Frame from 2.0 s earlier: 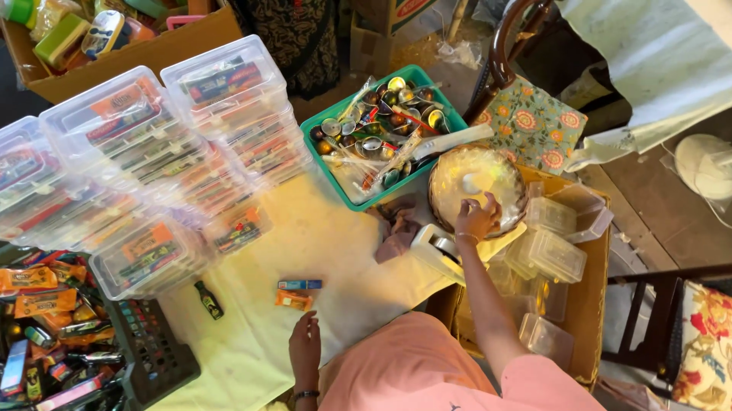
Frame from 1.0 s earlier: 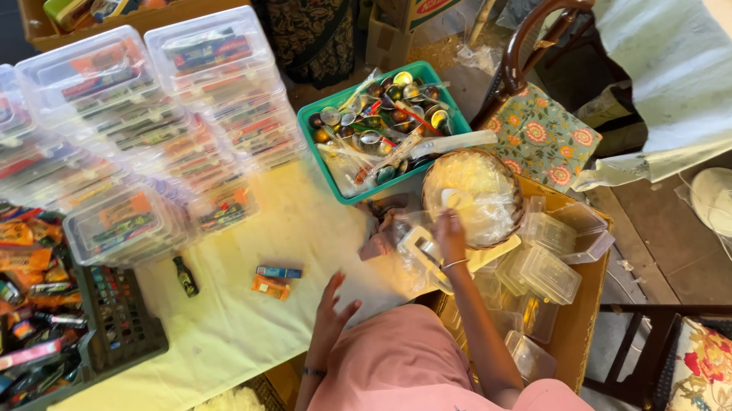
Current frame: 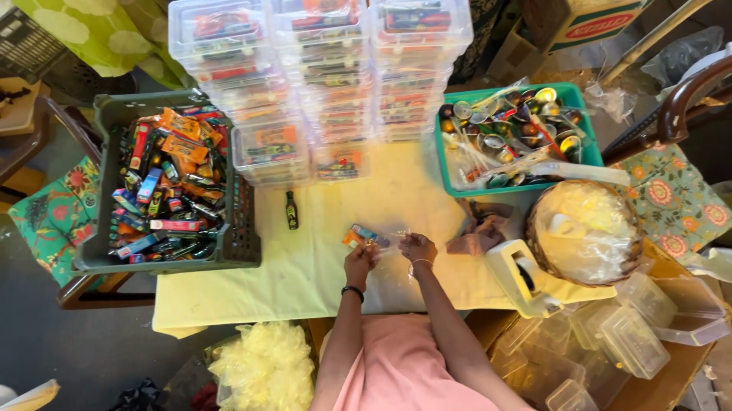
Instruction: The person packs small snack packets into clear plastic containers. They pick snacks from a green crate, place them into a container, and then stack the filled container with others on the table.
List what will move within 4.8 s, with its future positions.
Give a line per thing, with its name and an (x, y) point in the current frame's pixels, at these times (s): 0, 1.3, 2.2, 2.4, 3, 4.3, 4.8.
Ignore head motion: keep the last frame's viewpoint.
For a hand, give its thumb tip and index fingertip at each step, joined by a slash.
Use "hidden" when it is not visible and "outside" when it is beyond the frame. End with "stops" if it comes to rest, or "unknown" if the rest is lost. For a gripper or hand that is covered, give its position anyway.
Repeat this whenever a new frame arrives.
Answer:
small blue and red rectangular snack box: (369, 236) (369, 236) (383, 239) (379, 262) (378, 268) (401, 271) (394, 265)
small clear plastic bag: (389, 249) (370, 241) (336, 252) (330, 251) (333, 249) (341, 238) (348, 238)
left hand: (372, 243)/(372, 246) (349, 244)/(349, 242) (364, 269)/(340, 244) (347, 260)/(338, 252) (353, 266)/(349, 265) (366, 265)/(359, 257) (366, 259)/(361, 260)
right hand: (409, 237)/(407, 233) (384, 239)/(387, 247) (397, 247)/(398, 241) (395, 261)/(397, 256) (396, 263)/(395, 257) (419, 285)/(420, 281) (413, 273)/(413, 271)

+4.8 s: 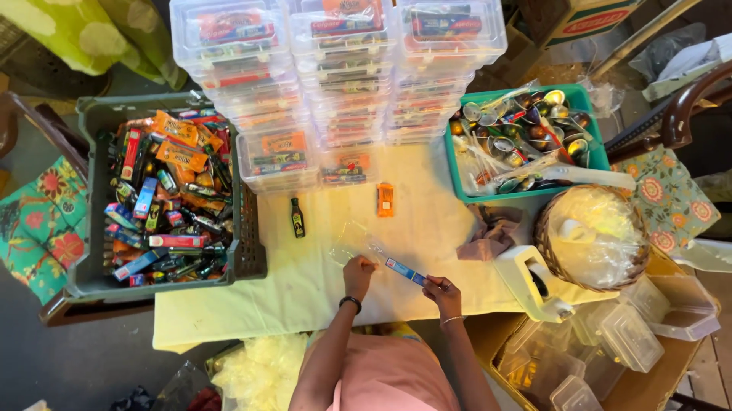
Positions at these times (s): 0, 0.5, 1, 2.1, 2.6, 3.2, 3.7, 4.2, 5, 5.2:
small blue and red rectangular snack box: (406, 272) (399, 271) (386, 260) (354, 239) stops
orange snack packet: (385, 200) (385, 200) (385, 200) (385, 200) (385, 200) (385, 200) (389, 204) (400, 224) (393, 274) (378, 277)
left hand: (378, 266)/(372, 268) (379, 265)/(375, 262) (378, 268)/(375, 259) (374, 256)/(364, 235) (367, 260)/(351, 239) (370, 269)/(350, 242) (362, 271)/(345, 242) (358, 273)/(348, 250) (363, 275)/(347, 253) (365, 271)/(349, 252)
right hand: (427, 280)/(427, 277) (417, 276)/(418, 272) (402, 273)/(405, 263) (380, 253)/(382, 249) (382, 266)/(377, 253) (405, 243)/(402, 240) (387, 218)/(400, 213) (398, 234)/(406, 219) (401, 271)/(402, 266) (386, 279)/(383, 271)

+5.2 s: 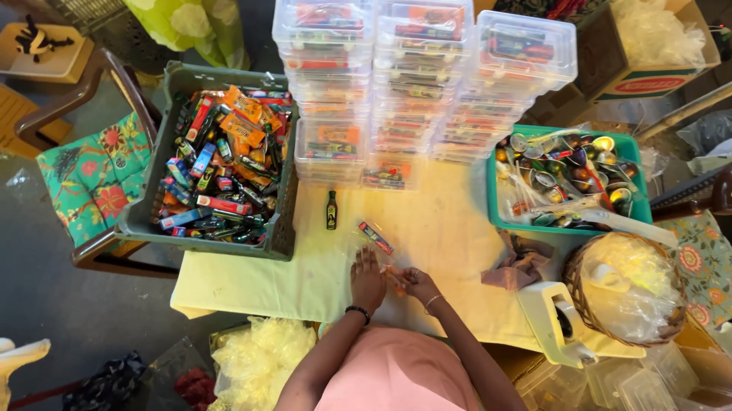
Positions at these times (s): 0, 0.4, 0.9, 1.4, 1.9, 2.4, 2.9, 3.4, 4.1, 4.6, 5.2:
orange snack packet: (396, 277) (383, 251) (370, 245) (363, 233) (361, 241) stops
small dark bottle-shaped snack: (332, 211) (332, 211) (332, 211) (332, 211) (332, 211) (348, 206) (406, 268) (377, 266) (346, 251) stops
left hand: (383, 270)/(371, 249) (381, 272)/(371, 248) (381, 270)/(369, 248) (384, 272)/(366, 248) (359, 234)/(348, 231) (343, 219)/(341, 211) (394, 282)/(378, 263) (380, 276)/(373, 272) (367, 287)/(366, 283) (375, 282)/(373, 279) (360, 292)/(360, 289)
right hand: (400, 283)/(399, 275) (390, 261)/(395, 260) (389, 263)/(390, 264) (381, 266)/(372, 249) (415, 271)/(405, 260) (415, 255)/(412, 243) (426, 261)/(423, 259) (400, 274)/(393, 268) (403, 279)/(402, 274) (513, 401)/outside (509, 363)/(519, 373)

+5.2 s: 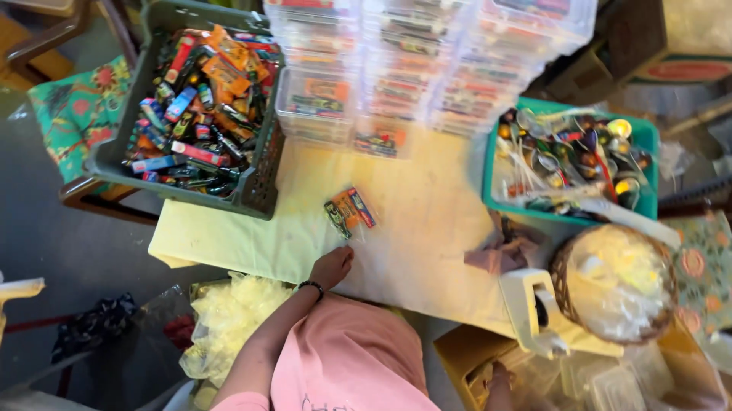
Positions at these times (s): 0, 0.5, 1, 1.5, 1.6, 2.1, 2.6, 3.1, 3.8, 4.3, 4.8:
clear plastic container with hinged lid: hidden hidden (597, 378) (409, 245) (405, 242) (430, 227) (418, 228) stops
left hand: (350, 259)/(350, 256) (348, 264)/(347, 261) (358, 270)/(354, 268) (408, 245)/(412, 225) (405, 244)/(401, 221) (359, 223)/(360, 224) (353, 231)/(350, 236) (341, 233)/(324, 222) (400, 269)/(405, 256) (400, 265)/(409, 250) (407, 263)/(417, 250)
right hand: (496, 349)/(506, 360) (494, 356)/(515, 366) (547, 364)/(590, 360) (402, 271)/(422, 250) (405, 269)/(421, 249) (490, 259)/(488, 255) (463, 246)/(474, 236) (442, 239)/(446, 205) (469, 245)/(486, 234) (479, 244)/(499, 232) (486, 224)/(499, 220)

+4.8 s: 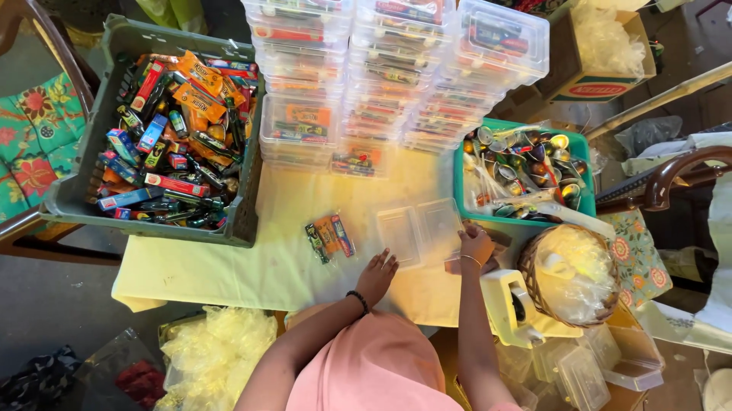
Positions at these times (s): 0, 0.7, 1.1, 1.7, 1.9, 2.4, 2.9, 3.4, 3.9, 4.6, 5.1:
small blue and red rectangular snack box: (342, 235) (342, 237) (347, 237) (416, 233) (415, 233) (413, 231) (415, 227) (412, 235) (412, 235) (397, 237) (397, 243)
orange snack packet: (327, 237) (328, 239) (333, 236) (403, 231) (402, 231) (402, 227) (404, 229) (400, 233) (400, 233) (384, 238) (386, 243)
small dark bottle-shaped snack: (317, 243) (316, 244) (322, 243) (392, 236) (392, 236) (392, 232) (391, 227) (388, 235) (388, 235) (375, 247) (376, 249)
small clear plastic bag: (329, 240) (330, 241) (335, 241) (403, 235) (403, 235) (402, 231) (403, 230) (400, 235) (400, 235) (386, 241) (386, 246)
clear plastic container with hinged lid: (399, 236) (401, 237) (401, 237) (401, 237) (401, 237) (401, 237) (401, 237) (401, 237) (400, 238) (386, 243) (386, 245)
left hand: (389, 276)/(397, 261) (311, 247)/(308, 251) (314, 250)/(314, 252) (384, 241)/(382, 243) (386, 240)/(383, 243) (390, 240)/(383, 241) (395, 243)/(397, 224) (392, 259)/(391, 229) (388, 264)/(377, 235) (370, 236)/(360, 239) (371, 238)/(368, 246)
right hand: (459, 230)/(469, 226) (352, 231)/(351, 230) (358, 233)/(358, 232) (426, 230)/(427, 231) (426, 231)/(427, 232) (424, 229)/(427, 234) (418, 240)/(415, 225) (426, 245)/(424, 227) (460, 251)/(469, 245) (365, 279)/(394, 248) (366, 270)/(392, 251)

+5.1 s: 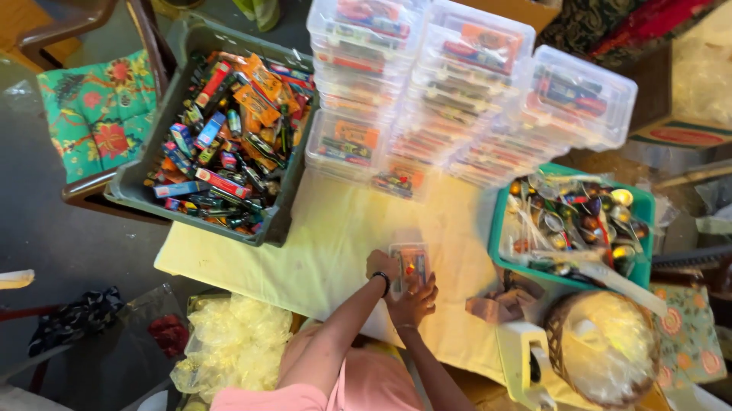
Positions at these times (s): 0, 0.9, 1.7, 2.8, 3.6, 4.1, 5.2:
clear plastic container with hinged lid: (408, 268) (415, 181) (408, 172) stops
round golden cup snack with foil lid: hidden hidden (249, 110) (234, 98) (187, 102) (212, 102) (550, 219)
round golden cup snack with foil lid: hidden hidden hidden hidden (253, 151) (376, 251) hidden
left hand: (394, 256)/(390, 264) (272, 172)/(278, 168) (252, 118)/(246, 102) (227, 98)/(235, 85) (174, 99)/(182, 82) (206, 102)/(212, 85) (267, 220)/(284, 213)
right hand: (384, 289)/(413, 275) (413, 209)/(415, 179) (271, 180)/(268, 179) (271, 176)/(268, 180) (250, 158)/(262, 144) (388, 247)/(387, 242) (559, 249)/(550, 235)

